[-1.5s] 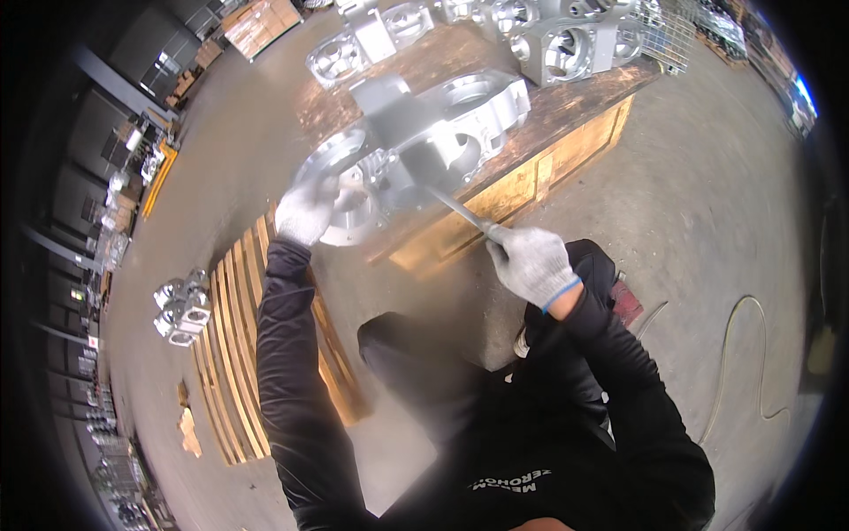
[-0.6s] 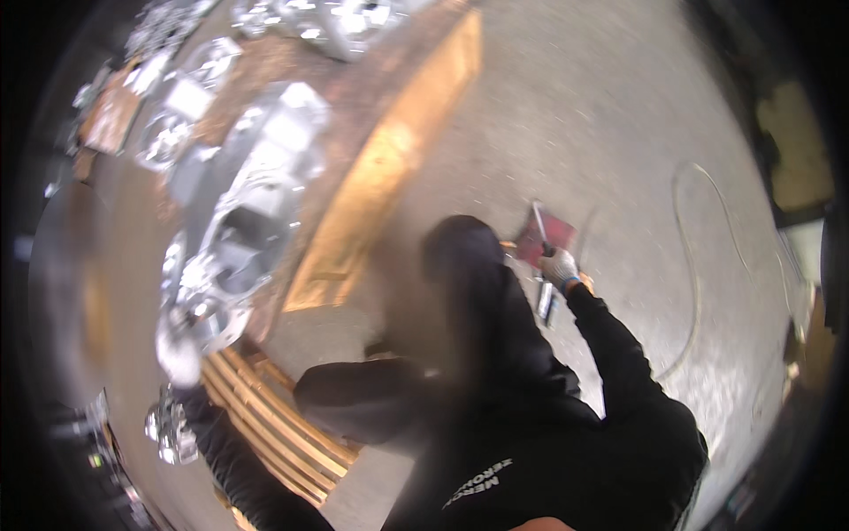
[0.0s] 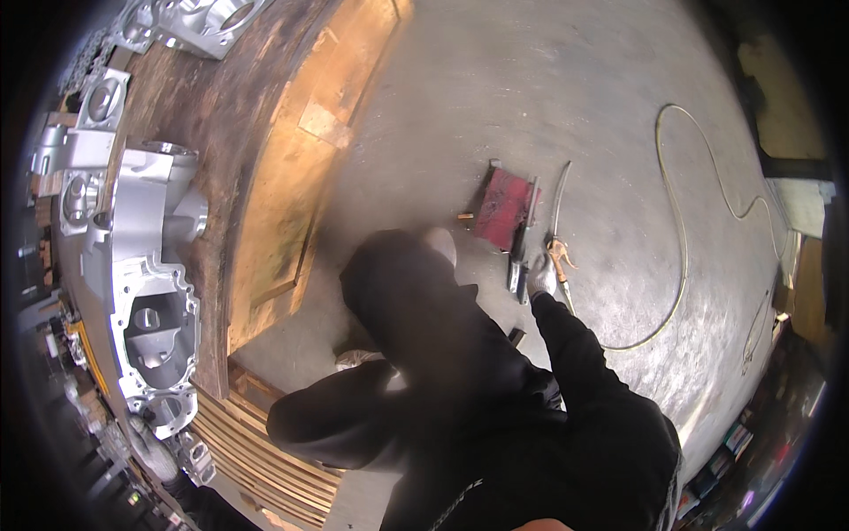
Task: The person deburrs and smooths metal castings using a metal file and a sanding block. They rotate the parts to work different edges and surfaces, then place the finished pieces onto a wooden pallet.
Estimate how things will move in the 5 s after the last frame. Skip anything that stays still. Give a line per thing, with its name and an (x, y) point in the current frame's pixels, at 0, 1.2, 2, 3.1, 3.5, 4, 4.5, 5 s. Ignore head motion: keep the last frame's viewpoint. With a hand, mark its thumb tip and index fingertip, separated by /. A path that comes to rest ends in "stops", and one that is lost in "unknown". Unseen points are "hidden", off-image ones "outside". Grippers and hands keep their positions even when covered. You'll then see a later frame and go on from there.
large silver metal casting: (139, 272) (150, 276) (129, 345) (128, 342) (132, 329) (121, 371) (131, 348) (135, 344)
small blue-handled deburring tool: (524, 283) (93, 179) (208, 388) (177, 416) (231, 379) (94, 346) (106, 285) (123, 337)
left hand: (132, 419)/(126, 411) (150, 376)/(135, 362) (153, 394)/(138, 389) (150, 394)/(132, 387) (157, 398)/(142, 391) (149, 397)/(144, 387) (170, 379)/(162, 386) (170, 380)/(164, 380)
right hand: (531, 254)/(545, 252) (105, 142)/(132, 89) (219, 353)/(218, 330) (180, 386)/(185, 361) (235, 360)/(236, 347) (105, 324)/(98, 286) (111, 270)/(116, 243) (135, 304)/(131, 276)

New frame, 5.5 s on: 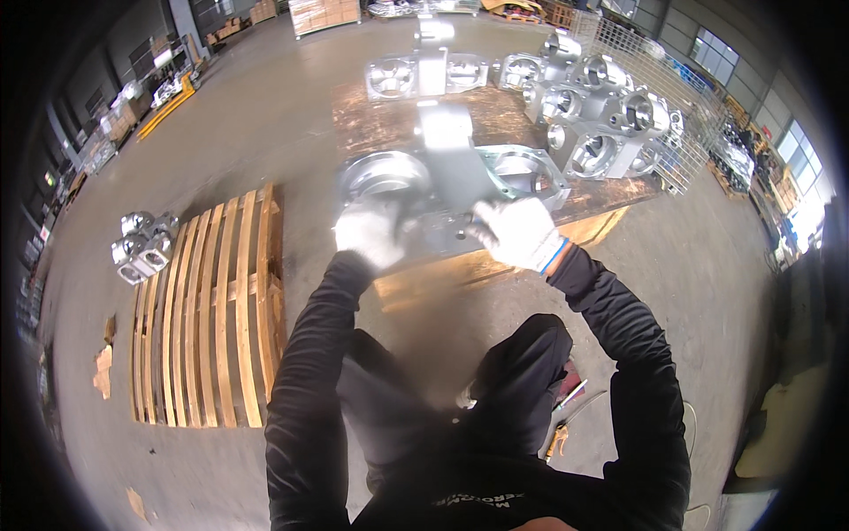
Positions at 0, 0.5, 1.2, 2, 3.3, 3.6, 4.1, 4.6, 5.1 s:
large silver metal casting: (454, 189) (459, 184) (458, 191) (439, 196) (397, 195) (420, 205) (445, 197) stops
small blue-handled deburring tool: (478, 223) (567, 161) (561, 169) (412, 162) (345, 169) (387, 160) (474, 148) (572, 214) (573, 210)
left hand: (407, 218)/(396, 211) (402, 225)/(392, 209) (395, 229)/(383, 218) (414, 223)/(396, 211) (426, 223)/(414, 203) (419, 214)/(412, 196) (423, 212)/(403, 207) (347, 195)/(328, 165) (338, 197)/(329, 169)
right hand: (482, 224)/(489, 212) (563, 165)/(562, 153) (558, 172)/(552, 162) (413, 168)/(411, 152) (353, 169)/(357, 162) (360, 209)/(362, 194) (467, 157)/(471, 142) (566, 210)/(572, 203) (568, 204)/(572, 201)

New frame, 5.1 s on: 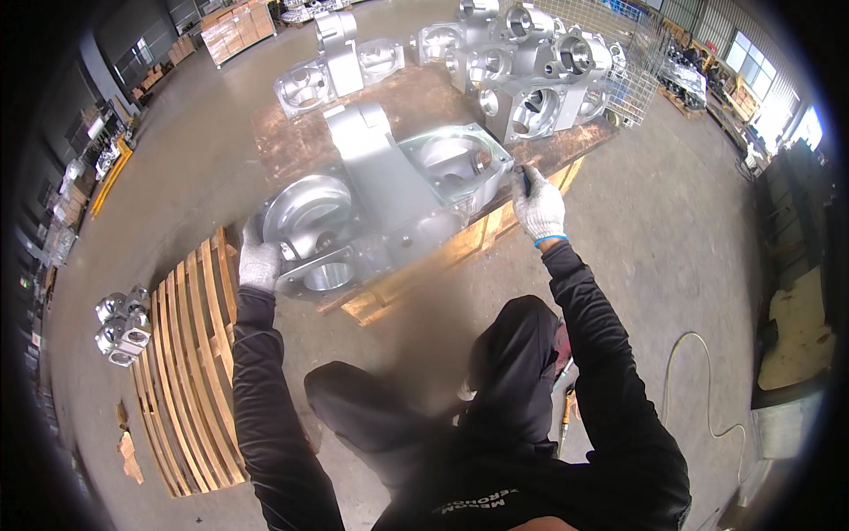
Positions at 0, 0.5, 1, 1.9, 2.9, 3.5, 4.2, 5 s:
small blue-handled deburring tool: (524, 181) (518, 183) (506, 188) (450, 224) (447, 230) (408, 248) (502, 142) (473, 100)
left hand: (273, 238)/(257, 210) (274, 237)/(254, 210) (283, 235)/(256, 211) (283, 227)/(258, 209) (283, 234)/(262, 211) (285, 230)/(260, 212) (286, 238)/(285, 231) (314, 291)/(291, 279)
right hand: (516, 175)/(521, 170) (513, 179)/(520, 174) (499, 188)/(508, 178) (442, 227)/(454, 220) (437, 229)/(452, 214) (395, 244)/(415, 234) (481, 138)/(483, 137) (463, 103)/(468, 108)

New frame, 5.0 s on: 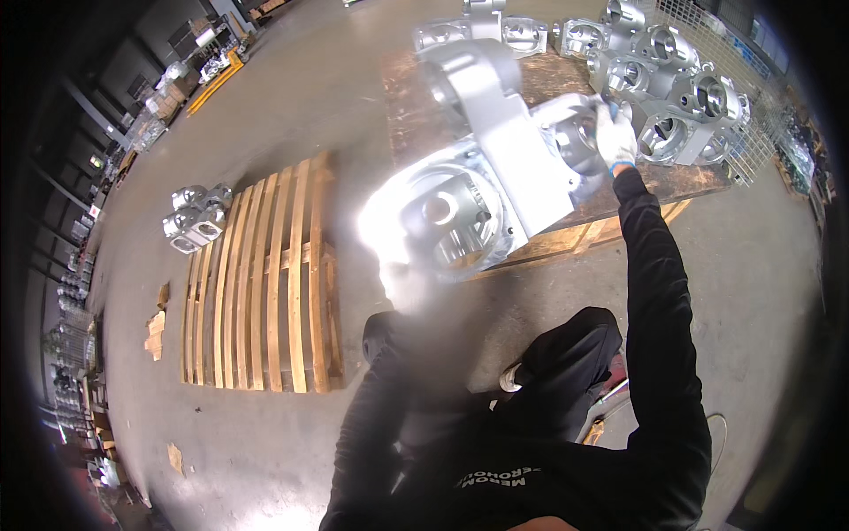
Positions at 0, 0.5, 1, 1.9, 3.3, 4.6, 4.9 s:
large silver metal casting: (497, 173) (532, 179) (490, 181) (514, 185) (529, 186) (484, 173) (481, 171)
small blue-handled deburring tool: (610, 106) (647, 225) (612, 204) (553, 240) (598, 243) (553, 263) (538, 269)
left hand: (417, 236)/(397, 218) (377, 160)/(390, 155) (344, 204)/(355, 202) (519, 93)/(500, 79) (513, 96)/(496, 68) (417, 50)/(409, 50) (416, 50)/(408, 50)
right hand: (601, 106)/(603, 112) (649, 206)/(644, 201) (602, 199)/(619, 190) (552, 233)/(557, 237) (592, 229)/(595, 227) (549, 260)/(554, 253) (534, 269)/(539, 264)

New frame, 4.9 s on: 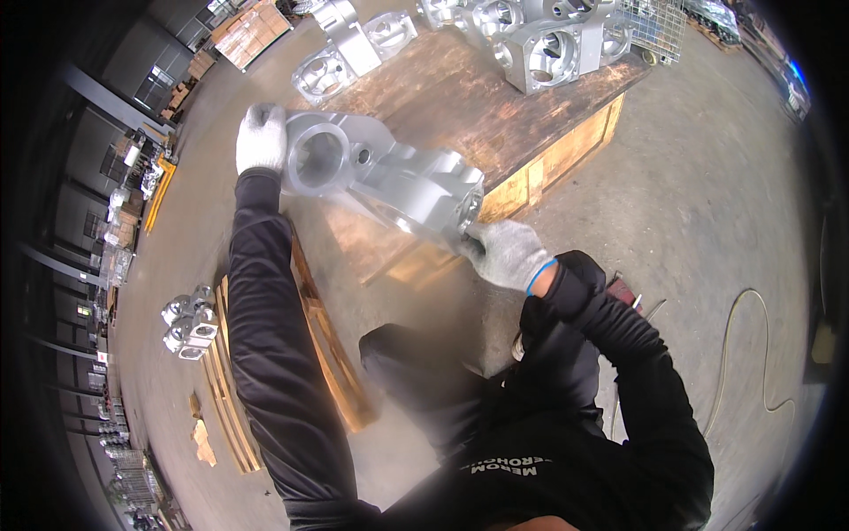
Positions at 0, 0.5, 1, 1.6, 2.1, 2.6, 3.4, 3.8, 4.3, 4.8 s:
large silver metal casting: (385, 179) (388, 183) (375, 178) (360, 172) (378, 183) (384, 179) (390, 170) stops
small blue-handled deburring tool: (472, 243) (506, 206) (414, 168) (353, 188) (363, 126) (459, 123) (450, 295) (424, 260) (425, 270) (433, 242)
left hand: (276, 108)/(273, 110) (275, 109)/(273, 111) (289, 103)/(280, 105) (291, 102)/(279, 104) (292, 102)/(280, 104) (288, 106)/(272, 108) (337, 84)/(304, 57) (303, 168)/(288, 173) (327, 191)/(323, 201) (325, 192)/(323, 200)
right hand: (467, 245)/(473, 238) (488, 210)/(488, 205) (407, 181)/(406, 157) (352, 194)/(359, 181) (346, 138)/(359, 130) (439, 135)/(447, 121) (434, 291)/(440, 267) (426, 268)/(420, 247) (420, 269)/(424, 260) (420, 249)/(422, 238)

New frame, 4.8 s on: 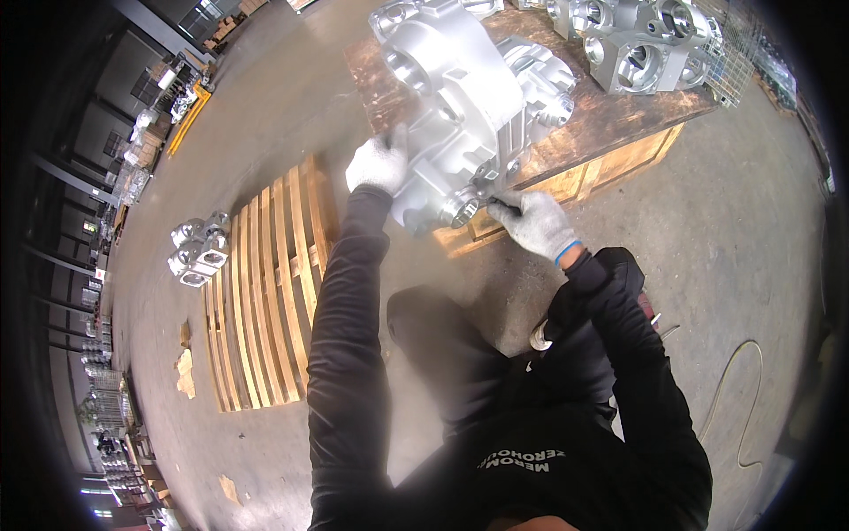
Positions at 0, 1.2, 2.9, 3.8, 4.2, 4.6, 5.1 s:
large silver metal casting: (471, 122) (481, 136) (484, 130) (479, 133) (507, 118) (492, 106) (480, 126)
small blue-handled deburring tool: (504, 206) (513, 204) (605, 144) (589, 161) (620, 106) (602, 131) (572, 179)
left hand: (402, 128)/(392, 138) (401, 125)/(388, 135) (398, 126)/(390, 131) (395, 126)/(384, 130) (433, 39)/(398, 12) (464, 35)/outside (433, 28)/outside
right hand: (491, 209)/(492, 199) (508, 197)/(515, 203) (597, 148)/(601, 136) (576, 156)/(579, 150) (605, 101)/(605, 101) (590, 125)/(587, 126) (570, 193)/(574, 169)

